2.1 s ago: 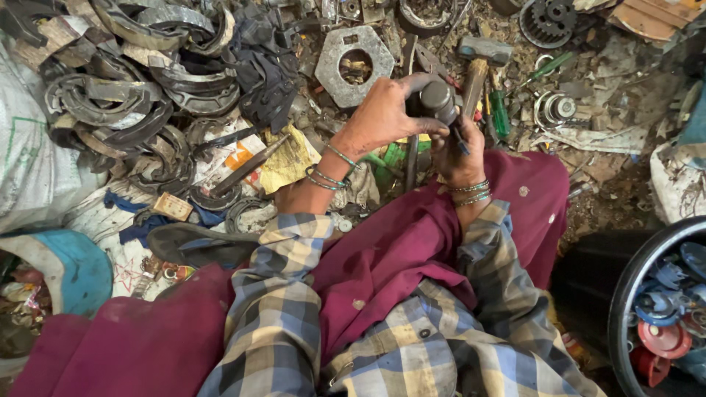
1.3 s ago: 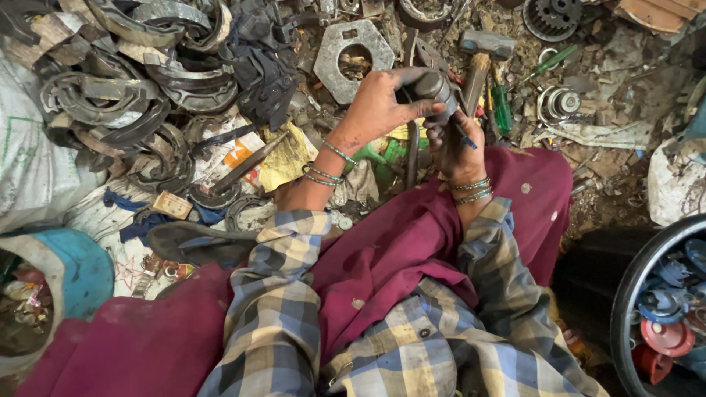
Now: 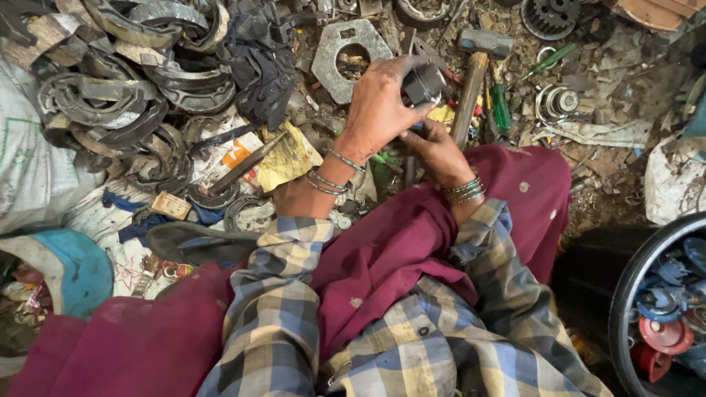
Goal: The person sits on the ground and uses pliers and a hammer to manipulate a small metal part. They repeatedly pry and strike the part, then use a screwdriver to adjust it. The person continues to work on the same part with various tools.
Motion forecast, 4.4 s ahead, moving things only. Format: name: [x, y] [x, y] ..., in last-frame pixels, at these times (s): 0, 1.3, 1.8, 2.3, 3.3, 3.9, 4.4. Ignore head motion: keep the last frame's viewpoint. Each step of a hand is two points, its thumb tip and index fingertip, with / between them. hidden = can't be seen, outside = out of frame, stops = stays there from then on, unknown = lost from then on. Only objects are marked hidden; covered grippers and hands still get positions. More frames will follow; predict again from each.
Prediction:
small black cylindrical metal part with wire: [424, 86] [444, 89] [446, 88] [333, 62] [342, 66] [360, 63] [372, 68]
hammer with wooden handle: [474, 77] [474, 77] [474, 77] [475, 84] [476, 84] [425, 43] outside
left hand: [430, 106]/[421, 60] [440, 119]/[439, 33] [456, 115]/[437, 61] [352, 81]/[326, 39] [356, 72]/[335, 43] [371, 72]/[350, 42] [379, 76]/[361, 51]
right hand: [401, 131]/[393, 123] [449, 110]/[452, 78] [442, 111]/[446, 86] [465, 89]/[494, 73] [454, 73]/[458, 76] [412, 96]/[445, 49] [443, 77]/[484, 31]

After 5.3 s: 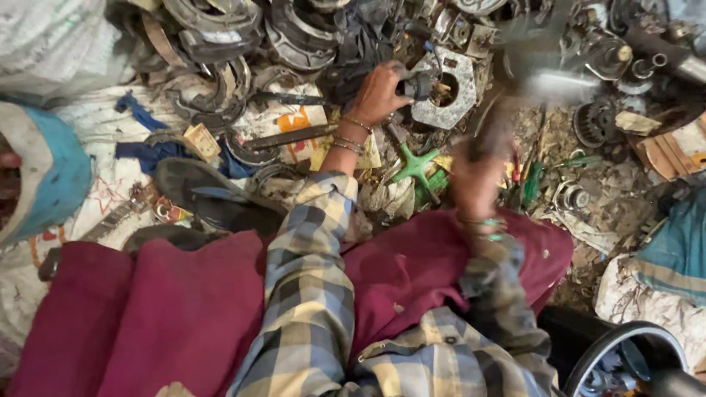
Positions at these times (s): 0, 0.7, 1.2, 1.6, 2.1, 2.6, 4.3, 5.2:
hammer with wooden handle: [507, 105] [463, 116] [634, 132] [560, 97] [453, 116] [640, 130] [653, 93] [673, 104]
right hand: [470, 142]/[494, 129] [442, 146]/[466, 127] [616, 123]/[685, 93] [502, 146]/[521, 133] [433, 154]/[457, 134] [592, 103]/[645, 74] [576, 107]/[620, 107] [614, 104]/[646, 82]

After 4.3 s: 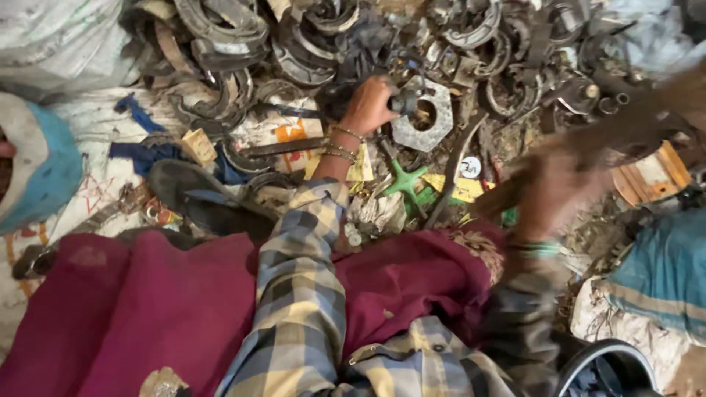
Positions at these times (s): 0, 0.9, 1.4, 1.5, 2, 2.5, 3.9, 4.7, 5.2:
small black cylindrical metal part with wire: [403, 103] [404, 104] [402, 101] [402, 101] [403, 97] [398, 96] [397, 86] stops
hammer with wooden handle: [618, 127] [628, 131] [630, 159] [660, 135] [621, 124] [456, 131] [487, 170] [484, 173] [475, 167]
left hand: [404, 112]/[400, 89] [406, 116]/[402, 93] [402, 113]/[399, 90] [403, 114]/[400, 90] [404, 108]/[395, 91] [402, 106]/[398, 80] [401, 112]/[405, 63] [414, 116]/[405, 45] [418, 107]/[410, 71]
right hand: [551, 136]/[590, 137] [584, 132]/[611, 114] [614, 128]/[621, 127] [656, 120]/[671, 112] [541, 134]/[560, 136] [424, 158]/[445, 142] [464, 174]/[462, 178] [454, 172]/[449, 171] [421, 168]/[440, 185]

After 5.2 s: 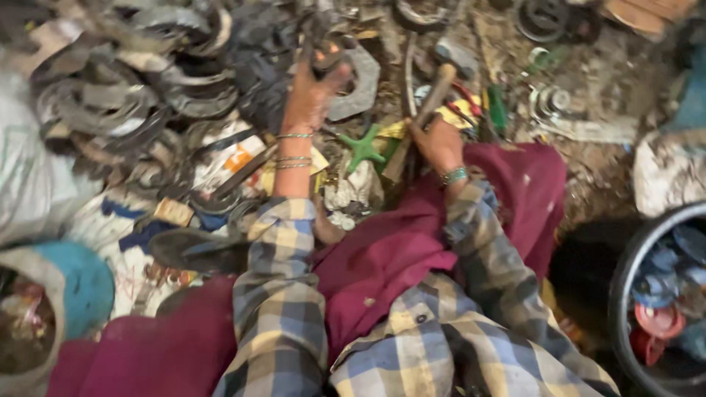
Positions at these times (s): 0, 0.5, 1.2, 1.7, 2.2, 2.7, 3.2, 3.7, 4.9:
small black cylindrical metal part with wire: [325, 57] [326, 46] [341, 52] [339, 60] [335, 62] [346, 56] [363, 54] [378, 68] [378, 47]
screwdriver with dark handle and yellow neck: hidden [477, 94] [477, 94] [477, 94] [495, 80] [485, 83] [430, 174] [423, 169] [434, 180]
left hand: [352, 64]/[330, 31] [347, 49]/[321, 1] [320, 16]/[346, 12] [310, 19]/[357, 27] [295, 20]/[350, 21] [302, 12]/outside [316, 20]/outside [345, 25]/[391, 33] [369, 44]/[381, 61]
right hand: [401, 116]/[432, 121] [485, 80]/[501, 76] [485, 84]/[516, 72] [473, 90]/[492, 93] [484, 81]/[504, 65] [486, 82]/[479, 82] [437, 197]/[439, 158] [427, 193]/[427, 154] [451, 166]/[463, 149]

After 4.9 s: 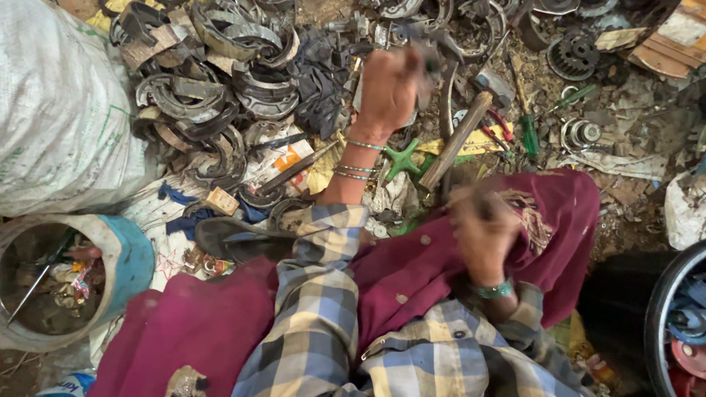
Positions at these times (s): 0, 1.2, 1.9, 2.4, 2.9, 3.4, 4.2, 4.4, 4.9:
small black cylindrical metal part with wire: [425, 72] [433, 110] [431, 114] [442, 103] [442, 103] [411, 96] [430, 113] stops
screwdriver with dark handle and yellow neck: [469, 193] [468, 202] [469, 204] [467, 203] [537, 191] [491, 188] [475, 191] [476, 195] [474, 203]
left hand: [420, 67]/[424, 86] [409, 58]/[416, 78] [409, 61]/[445, 93] [433, 76]/[411, 111] [449, 85]/[431, 119] [364, 46]/[393, 37] [399, 51]/[452, 90] [401, 51]/[449, 86] [420, 71]/[421, 108]
right hand: [485, 183]/[497, 168] [471, 232]/[473, 195] [474, 234]/[475, 197] [468, 228]/[469, 194] [524, 192]/[533, 173] [485, 224]/[500, 184] [485, 220]/[493, 194] [487, 223]/[494, 196] [485, 234]/[490, 201]

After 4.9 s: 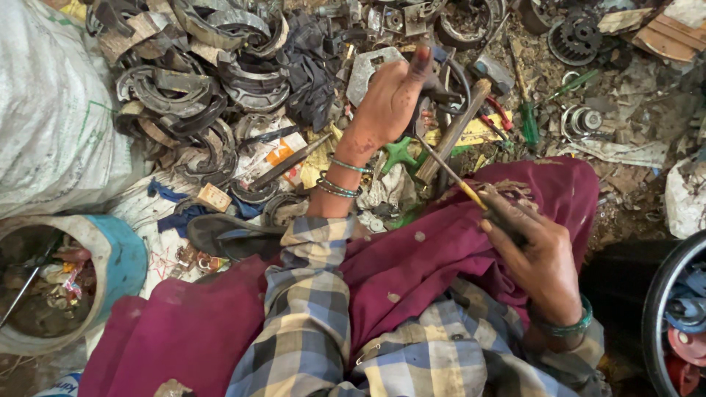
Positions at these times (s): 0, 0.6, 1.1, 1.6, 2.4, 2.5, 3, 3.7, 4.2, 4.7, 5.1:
small black cylindrical metal part with wire: [430, 105] [416, 79] [479, 112] [400, 99] [410, 104] [396, 82] [358, 79] [357, 86] [353, 87] [360, 98] [359, 101]
hammer with wooden handle: [468, 109] [468, 109] [468, 109] [468, 109] [468, 109] [468, 109] [468, 109] [470, 106] [467, 106] [474, 107] [482, 108]
screwdriver with dark handle and yellow neck: [472, 195] [460, 182] [469, 185] [479, 188] [533, 126] [561, 74] [554, 100] stops
left hand: [415, 59]/[417, 97] [412, 50]/[393, 90] [463, 91]/[471, 122] [345, 38]/[415, 61] [371, 34]/[430, 73] [359, 30]/[408, 55] [379, 85]/[365, 59] [369, 89]/[359, 72] [367, 78]/[359, 68] [376, 112]/[369, 81] [370, 116]/[360, 84]
right hand: [483, 227]/[488, 193] [466, 207]/[481, 181] [663, 160]/[689, 147] [488, 214]/[499, 192] [530, 150]/[543, 135] [553, 101]/[568, 85] [539, 107]/[597, 91] [459, 123]/[487, 113] [457, 119]/[470, 116] [483, 95]/[475, 104] [486, 88]/[482, 92]

